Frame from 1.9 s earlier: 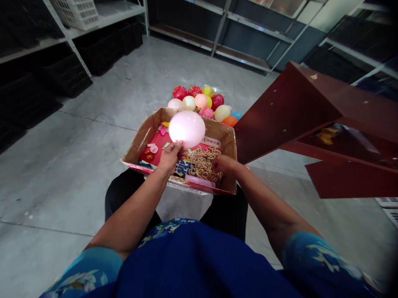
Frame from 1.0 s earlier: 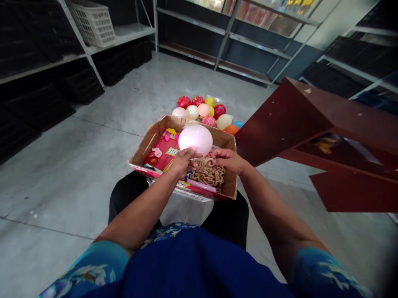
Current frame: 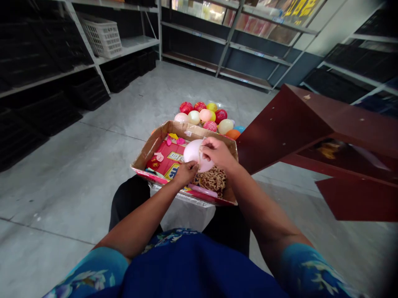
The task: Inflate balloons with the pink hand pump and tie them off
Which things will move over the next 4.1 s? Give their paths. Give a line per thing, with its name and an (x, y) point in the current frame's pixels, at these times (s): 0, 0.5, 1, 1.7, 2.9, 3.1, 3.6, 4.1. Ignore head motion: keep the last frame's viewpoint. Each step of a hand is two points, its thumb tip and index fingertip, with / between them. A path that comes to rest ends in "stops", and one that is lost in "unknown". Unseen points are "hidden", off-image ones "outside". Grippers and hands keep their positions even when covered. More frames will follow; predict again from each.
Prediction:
pale pink balloon: (197, 155) (200, 147) (193, 129) (192, 142) (197, 145) (196, 150) (198, 150) (194, 153)
short tan string: (200, 157) (199, 166) (195, 160) (196, 164) (198, 164) (198, 165) (196, 167) (195, 167)
left hand: (200, 166)/(197, 171) (195, 159)/(190, 162) (198, 155)/(194, 158) (193, 162)/(193, 166) (197, 163)/(198, 167) (198, 163)/(200, 166) (195, 163)/(196, 169) (194, 164)/(197, 168)
right hand: (199, 149)/(201, 148) (205, 158)/(201, 167) unknown

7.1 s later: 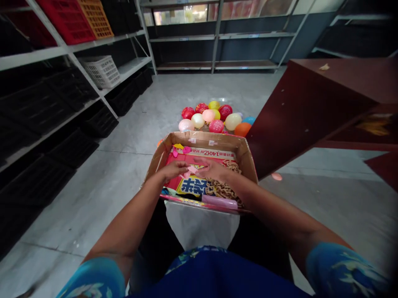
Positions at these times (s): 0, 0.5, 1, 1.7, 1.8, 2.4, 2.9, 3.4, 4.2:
pale pink balloon: (192, 170) (200, 175) (204, 181) (172, 173) (168, 175) (159, 174) (160, 176) (161, 178) (163, 179)
pink hand pump: (215, 201) (215, 201) (215, 201) (212, 200) (212, 195) (216, 202) (215, 201) (212, 199) (207, 201)
left hand: (191, 171)/(191, 170) (197, 176)/(196, 176) (199, 171)/(210, 173) (172, 167)/(175, 165) (169, 167)/(171, 165) (165, 167)/(166, 165) (170, 168)/(170, 165) (173, 167)/(172, 167) (168, 164)/(172, 179)

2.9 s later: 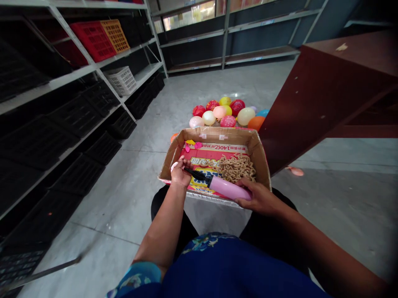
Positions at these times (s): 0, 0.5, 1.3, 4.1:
pale pink balloon: (174, 166) (175, 167) (177, 168) (141, 149)
pink hand pump: (224, 187) (222, 185) (216, 187) (215, 182)
left hand: (183, 159)/(182, 156) (185, 158)/(184, 158) (181, 155)/(184, 168) (162, 146)/(165, 159)
right hand: (239, 200)/(236, 190) (235, 198)/(232, 187) (227, 200)/(227, 188) (226, 191)/(225, 183)

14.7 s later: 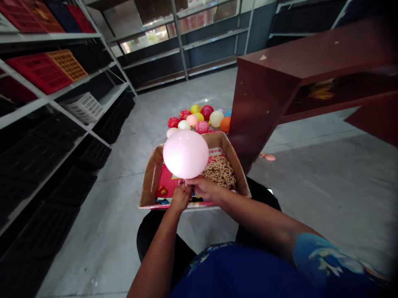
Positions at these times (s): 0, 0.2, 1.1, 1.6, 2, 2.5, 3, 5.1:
pale pink balloon: (185, 154) (191, 152) (173, 156) (170, 160) (173, 149) (174, 157) (172, 162) (197, 162)
short tan string: hidden hidden hidden hidden hidden (219, 158) (208, 160) (181, 176)
left hand: (192, 184)/(191, 194) (190, 184)/(190, 190) (178, 177)/(180, 181) (178, 174)/(179, 174) (181, 170)/(184, 171) (182, 174)/(185, 174) (182, 173)/(185, 174) (195, 180)/(191, 186)

